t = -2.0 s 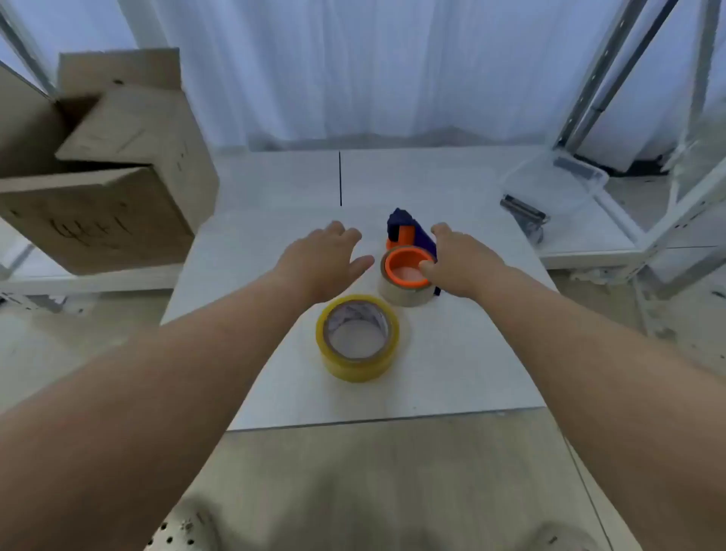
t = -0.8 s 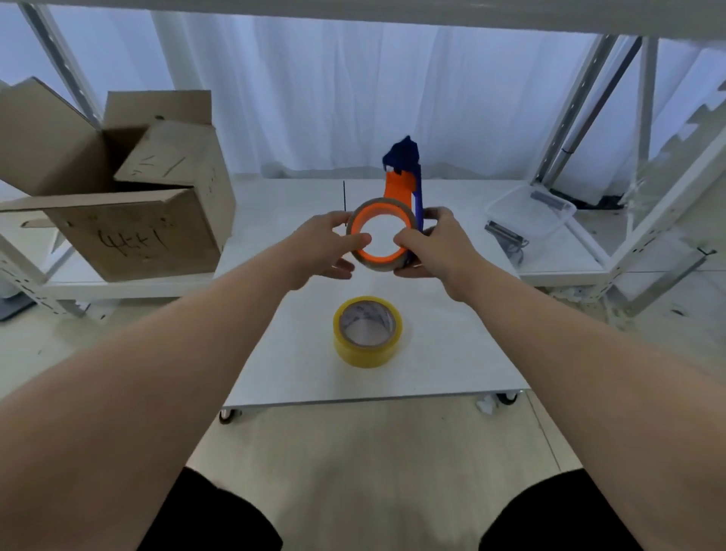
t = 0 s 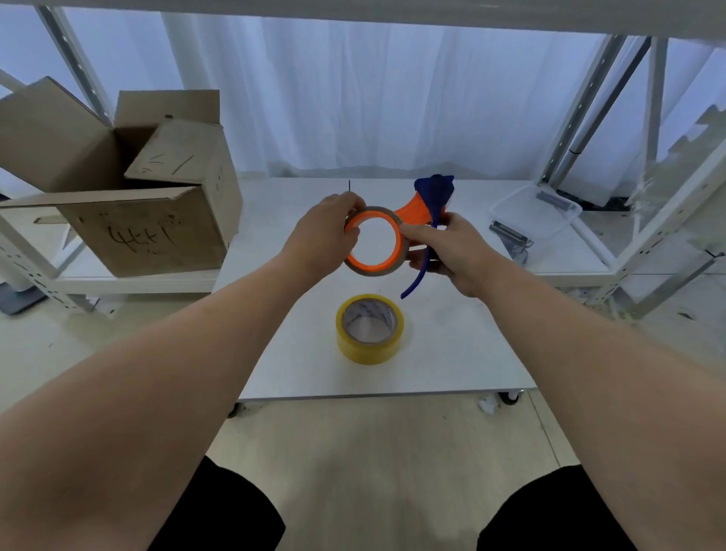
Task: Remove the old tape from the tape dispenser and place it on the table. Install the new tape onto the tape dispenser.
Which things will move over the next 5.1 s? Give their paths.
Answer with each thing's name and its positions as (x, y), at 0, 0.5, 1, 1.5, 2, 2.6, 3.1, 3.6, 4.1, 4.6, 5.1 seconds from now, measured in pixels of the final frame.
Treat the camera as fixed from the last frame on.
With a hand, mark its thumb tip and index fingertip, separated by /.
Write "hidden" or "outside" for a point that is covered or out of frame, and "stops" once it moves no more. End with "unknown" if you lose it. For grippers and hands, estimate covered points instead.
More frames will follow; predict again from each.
orange and blue tape dispenser: (420, 210) (417, 214) (421, 206) (419, 237) (403, 244) (414, 241) (447, 256) (440, 222) (427, 191) (424, 183) (419, 192)
thin brown tape roll: (374, 241) (374, 239) (374, 234) (326, 229) (312, 253) (301, 281) stops
yellow tape roll: (369, 327) (369, 327) (369, 327) (369, 327) (369, 327) (369, 327) (367, 328) (348, 256) (366, 225) (369, 213) (371, 219)
left hand: (358, 221)/(361, 204) (392, 275)/(367, 201) (393, 272)/(371, 204) (343, 257)/(308, 200) (327, 278)/(293, 252) (355, 282)/(338, 266) (348, 304)/(342, 308) (339, 226)/(330, 225) (347, 197)/(336, 194) (349, 179)/(337, 175) (356, 190)/(337, 192)
right hand: (400, 227)/(409, 220) (394, 228)/(409, 221) (401, 203)/(420, 205) (405, 223)/(428, 224) (386, 244)/(406, 240) (397, 248)/(419, 237) (439, 252)/(473, 237) (426, 226)/(458, 203) (406, 207)/(437, 194) (414, 187)/(434, 182) (395, 210)/(423, 192)

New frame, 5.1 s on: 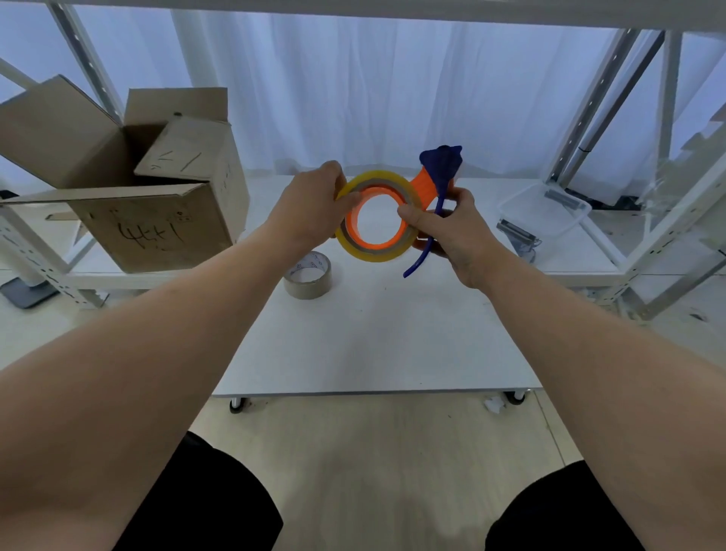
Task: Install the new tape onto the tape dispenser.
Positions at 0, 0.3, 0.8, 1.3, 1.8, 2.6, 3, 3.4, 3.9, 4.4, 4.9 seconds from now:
orange and blue tape dispenser: (427, 189) (422, 185) (421, 173) (426, 175) (423, 176) (422, 185) (428, 179) (435, 165) (429, 159) (405, 163) (416, 172)
yellow tape roll: (378, 216) (383, 228) (386, 226) (389, 225) (385, 225) (391, 238) (395, 224) (389, 199) (385, 205) (379, 219) (376, 223)
left hand: (363, 186)/(345, 189) (357, 166)/(369, 218) (374, 184)/(383, 196) (396, 200)/(393, 200) (379, 201)/(380, 202) (383, 204)/(397, 185) (401, 185)/(397, 166) (364, 165)/(364, 167) (380, 171)/(388, 177) (381, 181)/(378, 195) (362, 189)/(378, 193)
right hand: (402, 207)/(430, 189) (405, 217)/(425, 184) (413, 194)/(406, 174) (410, 184)/(410, 196) (405, 183)/(418, 191) (435, 193)/(419, 210) (445, 195)/(438, 195) (447, 188)/(442, 180) (438, 178)/(425, 174) (426, 176)/(416, 178) (425, 188)/(414, 190)

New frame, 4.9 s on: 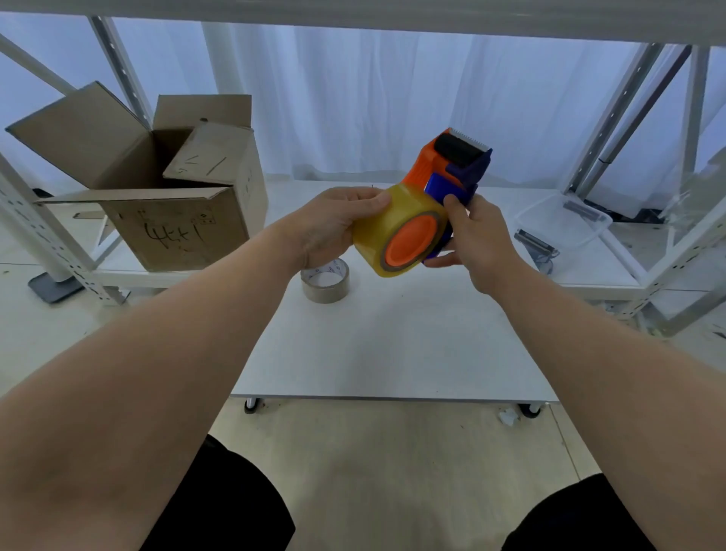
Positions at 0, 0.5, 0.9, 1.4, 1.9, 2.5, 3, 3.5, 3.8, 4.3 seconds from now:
orange and blue tape dispenser: (440, 182) (422, 197) (418, 198) (428, 194) (448, 204) (428, 181) (404, 184) (445, 197) (445, 183) (429, 180)
yellow tape roll: (399, 231) (389, 242) (390, 246) (387, 229) (401, 213) (393, 226) (378, 240) (400, 221) (404, 220) (397, 228)
left hand: (388, 198)/(403, 202) (381, 210)/(398, 196) (384, 212)/(383, 209) (398, 183)/(395, 202) (386, 183)/(398, 172) (377, 193)/(377, 201) (384, 191)/(380, 204) (391, 191)/(393, 196) (384, 198)/(389, 201) (387, 195)/(382, 198)
right hand: (449, 198)/(438, 199) (441, 185)/(442, 194) (430, 185)/(445, 192) (448, 180)/(444, 200) (459, 186)/(451, 208) (440, 169)/(455, 181) (407, 179)/(428, 178) (461, 182)/(453, 204) (466, 168)/(471, 184) (443, 168)/(458, 178)

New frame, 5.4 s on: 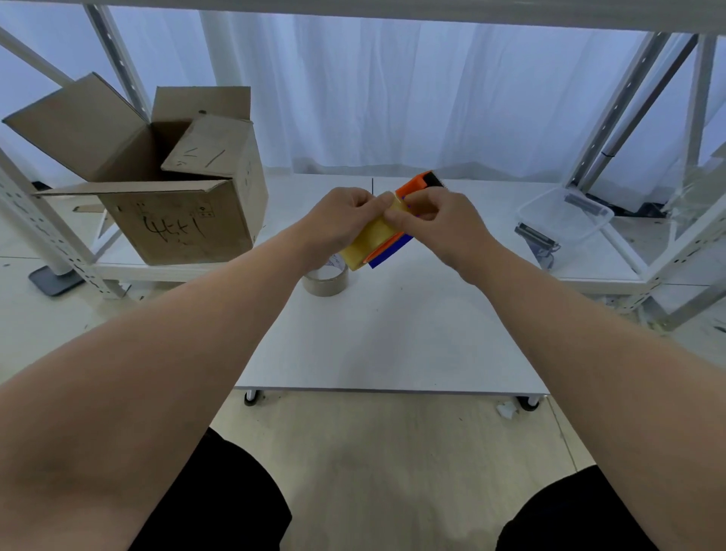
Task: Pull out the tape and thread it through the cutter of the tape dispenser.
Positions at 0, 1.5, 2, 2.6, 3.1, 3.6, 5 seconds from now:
orange and blue tape dispenser: (406, 214) (417, 232) (405, 225) stops
right hand: (384, 208)/(399, 203) (430, 230)/(413, 223) (396, 232)/(394, 228) (399, 234)/(397, 224) (395, 232)/(393, 221) (406, 225)/(399, 220) (400, 234)/(393, 222)

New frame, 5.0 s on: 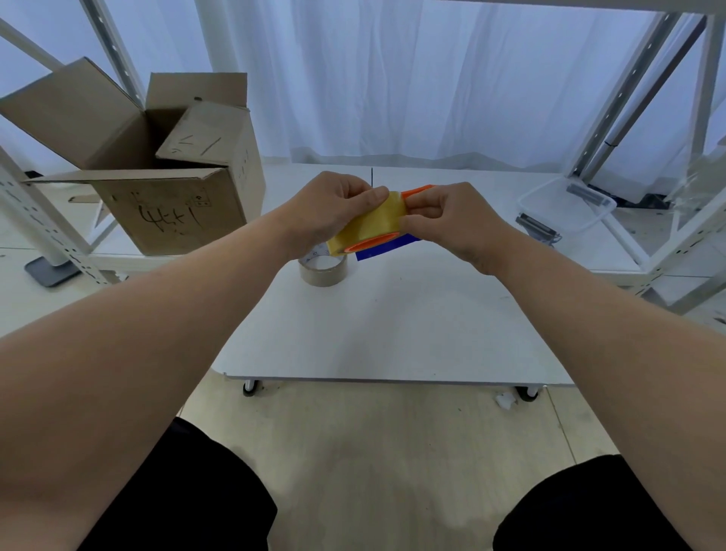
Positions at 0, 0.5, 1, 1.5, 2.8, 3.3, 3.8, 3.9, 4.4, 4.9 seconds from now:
orange and blue tape dispenser: (405, 212) (403, 222) (405, 223) (411, 228) (410, 178) (403, 174) stops
yellow tape roll: (369, 223) (370, 221) (374, 221) (383, 221) (389, 206) stops
left hand: (388, 185)/(386, 205) (388, 185)/(386, 204) (393, 186)/(390, 205) (397, 192)/(392, 211) (397, 180)/(400, 195) (391, 175)/(394, 184) (397, 176)/(398, 189) (397, 177)/(399, 189) (396, 173)/(397, 187) (398, 173)/(387, 184)
right hand: (400, 221)/(392, 209) (392, 217)/(389, 214) (401, 212)/(399, 207) (422, 210)/(410, 208) (427, 193)/(414, 192) (399, 178)/(399, 185) (405, 181)/(405, 186) (410, 186)/(407, 187) (411, 189)/(405, 191) (397, 179)/(399, 180)

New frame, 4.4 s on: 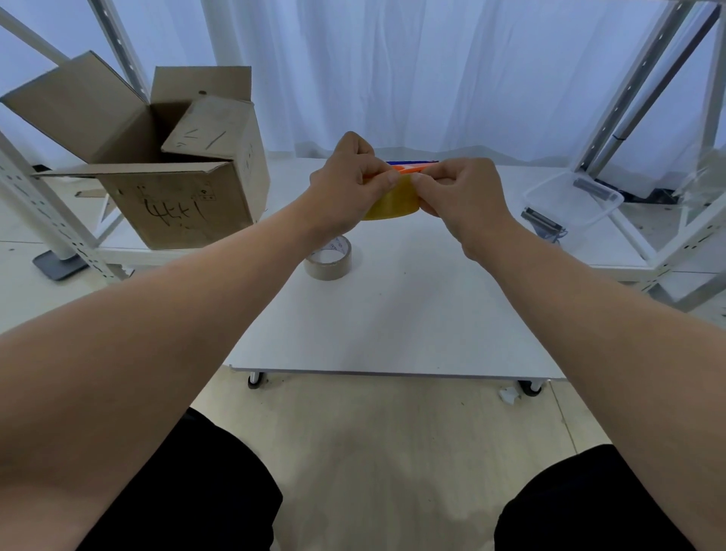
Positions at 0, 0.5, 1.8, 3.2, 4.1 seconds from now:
orange and blue tape dispenser: (410, 168) (406, 166) (405, 165) (390, 230) (390, 237)
yellow tape roll: (391, 198) (393, 196) (391, 191) (379, 211) (383, 217)
left hand: (401, 166)/(402, 180) (403, 166)/(392, 177) (399, 158)/(391, 168) (391, 174)/(380, 190) (393, 184)/(381, 196)
right hand: (417, 182)/(410, 184) (402, 172)/(404, 173) (413, 150)/(417, 169) (407, 176)/(405, 194) (398, 196)/(402, 208)

